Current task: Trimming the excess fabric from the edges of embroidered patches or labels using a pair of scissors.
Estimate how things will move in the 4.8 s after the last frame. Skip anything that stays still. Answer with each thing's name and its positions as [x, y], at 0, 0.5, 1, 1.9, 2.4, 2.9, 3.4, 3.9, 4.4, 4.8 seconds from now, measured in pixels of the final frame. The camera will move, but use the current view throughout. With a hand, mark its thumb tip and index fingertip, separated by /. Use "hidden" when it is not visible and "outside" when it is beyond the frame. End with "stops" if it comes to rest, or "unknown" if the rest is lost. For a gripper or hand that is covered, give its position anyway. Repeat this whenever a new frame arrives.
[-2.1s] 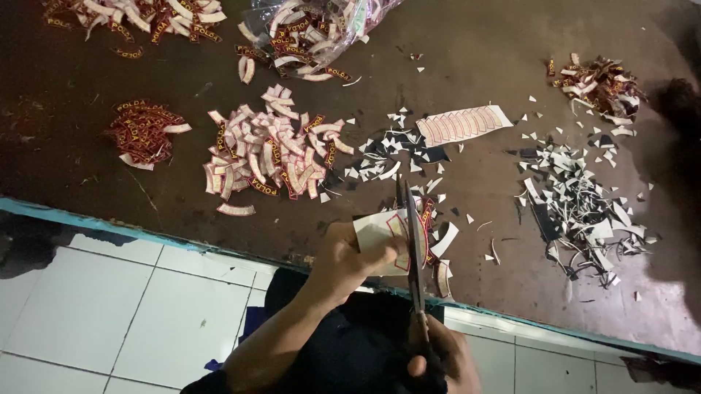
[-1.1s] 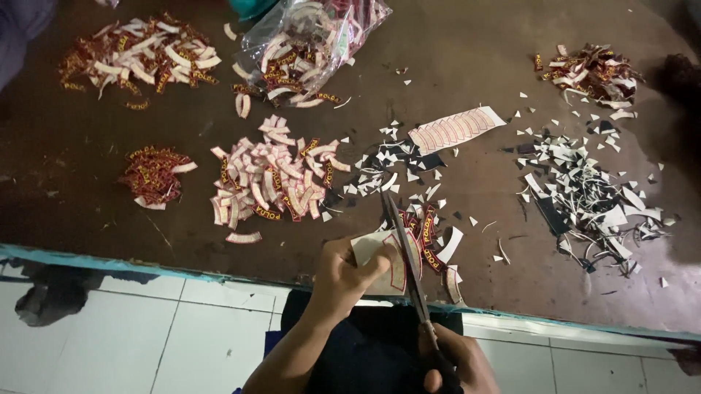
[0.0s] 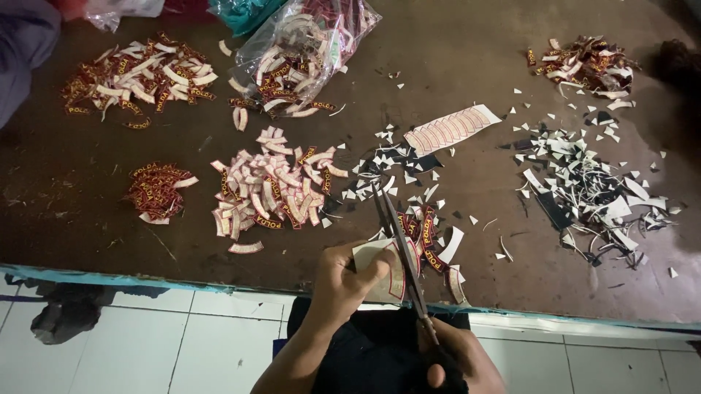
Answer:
large metal scissors: [416, 293] [417, 293] [417, 265] [492, 292] [439, 300] [410, 301] [413, 299] [414, 296] [416, 309] [425, 325]
curved red-edged embroidered patch: [395, 271] [392, 271] [393, 250] [345, 212] [359, 236] [361, 243] [364, 244] [364, 243] [360, 231] [349, 225]
curved red-edged embroidered patch: [413, 256] [411, 256] [408, 237] hidden hidden hidden hidden hidden hidden hidden
square white and black fabric offcut: [369, 255] [368, 253] [373, 231] [363, 209] [370, 219] [371, 224] [373, 225] [373, 224] [377, 215] [370, 216]
left hand: [386, 264]/[389, 276] [389, 259]/[377, 276] [387, 239]/[380, 241] [356, 223]/[356, 214] [380, 234]/[376, 227] [380, 252]/[370, 255] [381, 253]/[374, 249] [379, 252]/[381, 238] [359, 238]/[348, 217] [346, 237]/[335, 216]
right hand: [432, 361]/[428, 357] [426, 357]/[432, 354] [423, 321]/[434, 326] [485, 307]/[490, 310] [412, 352]/[410, 342] [410, 365]/[413, 362] [410, 361]/[423, 363] [404, 358]/[424, 366] [418, 372]/[417, 369] [441, 372]/[436, 379]

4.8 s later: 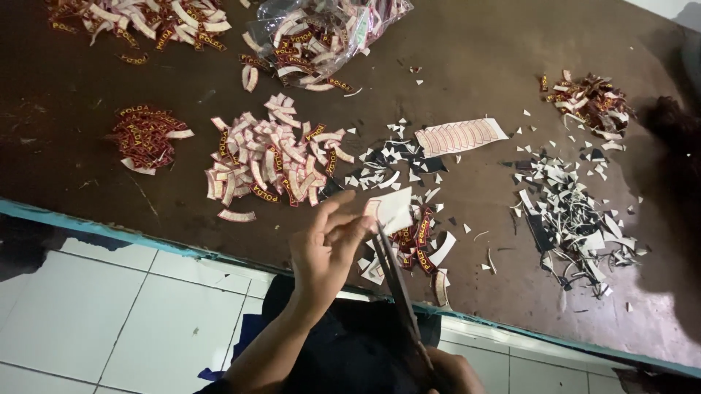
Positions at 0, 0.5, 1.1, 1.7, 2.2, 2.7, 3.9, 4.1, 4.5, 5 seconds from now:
large metal scissors: [410, 323] [427, 320] [417, 312] [413, 303] [410, 302] [409, 297] [406, 292] stops
curved red-edged embroidered patch: [371, 213] [365, 211] [386, 236] [387, 234] [387, 234] [385, 236] [385, 243] [386, 244] [387, 249] [388, 250]
square white and black fabric offcut: [395, 208] [387, 203] [412, 235] [415, 228] [416, 229] [415, 231] [414, 239] stops
left hand: [367, 225]/[357, 201] [361, 219]/[348, 194] [386, 247]/[371, 205] [386, 254]/[391, 249] [385, 258]/[391, 249] [383, 254]/[392, 246] [374, 251]/[379, 265] [385, 250]/[389, 251] stops
right hand: [421, 370]/[411, 375] [427, 373]/[433, 379] [437, 376]/[423, 351] [432, 373]/[424, 371] [429, 371]/[419, 366] [424, 365]/[418, 363] [412, 358]/[413, 358] [420, 363]/[414, 360] [418, 364]/[412, 356] [410, 356]/[409, 352]

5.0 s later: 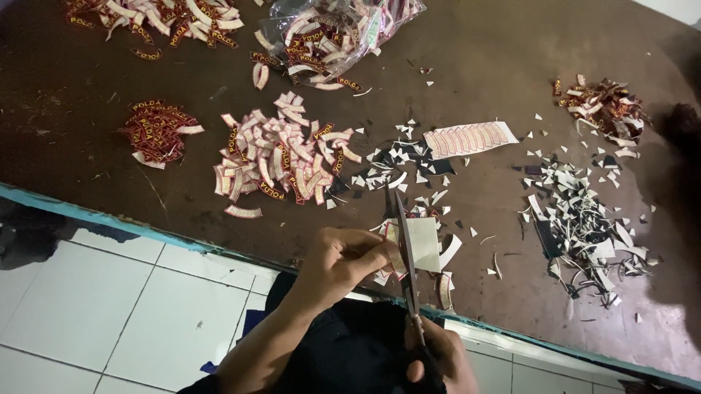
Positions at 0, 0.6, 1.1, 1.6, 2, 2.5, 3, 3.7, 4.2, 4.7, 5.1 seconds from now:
large metal scissors: [412, 293] [413, 294] [415, 308] [413, 304] [413, 303] [415, 300] [416, 306] [416, 293] [419, 283] [423, 302] [415, 309]
curved red-edged embroidered patch: [394, 251] [399, 257] [401, 267] [399, 266] [400, 268] [404, 270] [408, 278] [407, 276] [409, 264] [385, 237] [391, 250]
square white and black fabric offcut: [424, 243] [430, 243] [434, 254] [430, 252] [432, 254] [437, 250] [446, 266] [439, 248] hidden hidden hidden
left hand: [393, 253]/[399, 255] [395, 260]/[405, 262] [390, 257]/[394, 255] [385, 258]/[392, 256] [389, 260]/[393, 260] [391, 258]/[401, 259] [401, 258]/[407, 261] [400, 258]/[409, 258] [397, 251]/[404, 254] [376, 233]/[381, 234] [390, 247]/[396, 243]
right hand: [413, 358]/[412, 354] [405, 356]/[415, 354] [423, 363]/[406, 359] [417, 370]/[416, 362] [416, 366]/[414, 359] [407, 362]/[414, 358] [413, 365]/[409, 357] [405, 363]/[407, 353] [397, 345]/[414, 353] [424, 368]/[413, 361] [413, 370]/[404, 368]

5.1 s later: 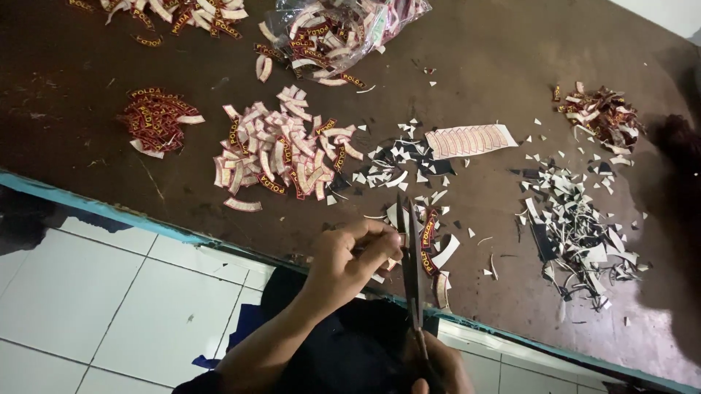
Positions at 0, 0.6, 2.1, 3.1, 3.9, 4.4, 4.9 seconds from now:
large metal scissors: [415, 306] [413, 300] [480, 225] [552, 238] hidden hidden [422, 289]
curved red-edged embroidered patch: [395, 246] [399, 249] [421, 292] [446, 288] [376, 215] [372, 224] hidden
left hand: [395, 244]/[401, 240] [399, 249]/[404, 249] [419, 296]/[422, 289] [394, 300]/[392, 303] [353, 216]/[357, 212] [350, 233]/[349, 239] [361, 196]/[361, 193]
right hand: [413, 366]/[402, 365] [418, 369]/[405, 362] [423, 309]/[431, 317] [469, 285]/[470, 295] unknown

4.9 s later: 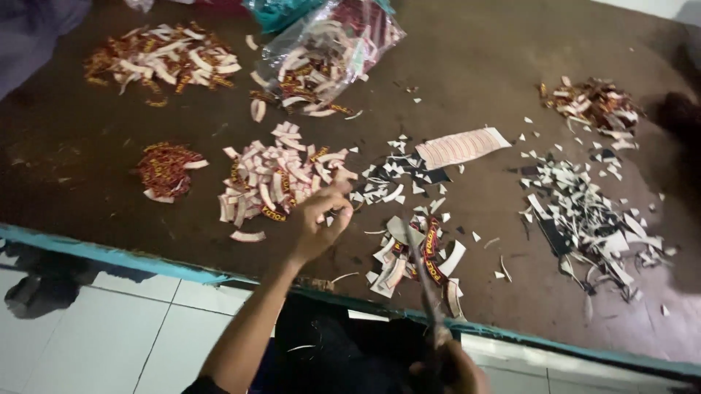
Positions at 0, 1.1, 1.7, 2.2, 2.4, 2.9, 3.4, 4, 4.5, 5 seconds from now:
large metal scissors: [430, 301] [465, 200] [539, 224] [431, 207] [424, 204] [427, 202] [453, 202] [427, 209] stops
square white and black fabric offcut: [402, 232] [384, 202] [395, 198] stops
maroon patch with yellow lettering: hidden hidden hidden hidden hidden [406, 228] [410, 199] [395, 199] hidden hidden
left hand: [349, 213]/[351, 211] [384, 207]/[397, 205] [459, 242]/[462, 237] [400, 262]/[391, 249] [404, 258]/[394, 238] [401, 231]/[403, 225] [404, 204]/[403, 198] [403, 187]/[405, 178] [399, 189]/[411, 182] [389, 174]/[393, 174]
right hand: [412, 369]/[426, 347] [461, 249]/[474, 230] [491, 235]/[500, 230] [461, 251]/[463, 229] [454, 248]/[458, 226] [456, 246]/[459, 226] [461, 246]/[465, 234] [447, 247]/[451, 228] [451, 238]/[453, 223] [456, 243]/[454, 226]

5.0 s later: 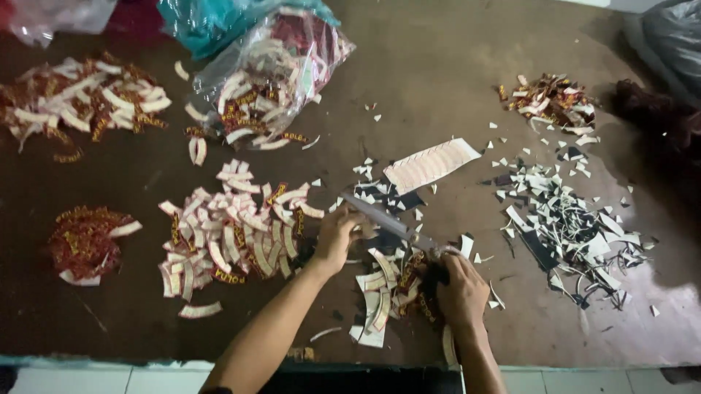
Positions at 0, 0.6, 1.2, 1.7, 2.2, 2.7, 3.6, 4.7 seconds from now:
large metal scissors: [411, 236] [422, 211] [422, 195] [457, 209] [426, 301] [407, 343] [412, 343] [413, 367]
curved patch with white backing: hidden hidden hidden [382, 245] [376, 252] [380, 249] [382, 253] [398, 278]
left hand: [363, 214]/[368, 214] [396, 346]/[401, 342] [404, 314]/[402, 310] [390, 251]/[390, 245] [386, 262]/[386, 260] [387, 265]/[386, 267] [391, 270]/[389, 271] [401, 304]/[398, 308]
right hand: [446, 276]/[441, 257] [439, 254]/[445, 240] [433, 242]/[441, 228] [442, 234]/[451, 232] [420, 348]/[414, 342] [416, 392]/[406, 393] outside outside

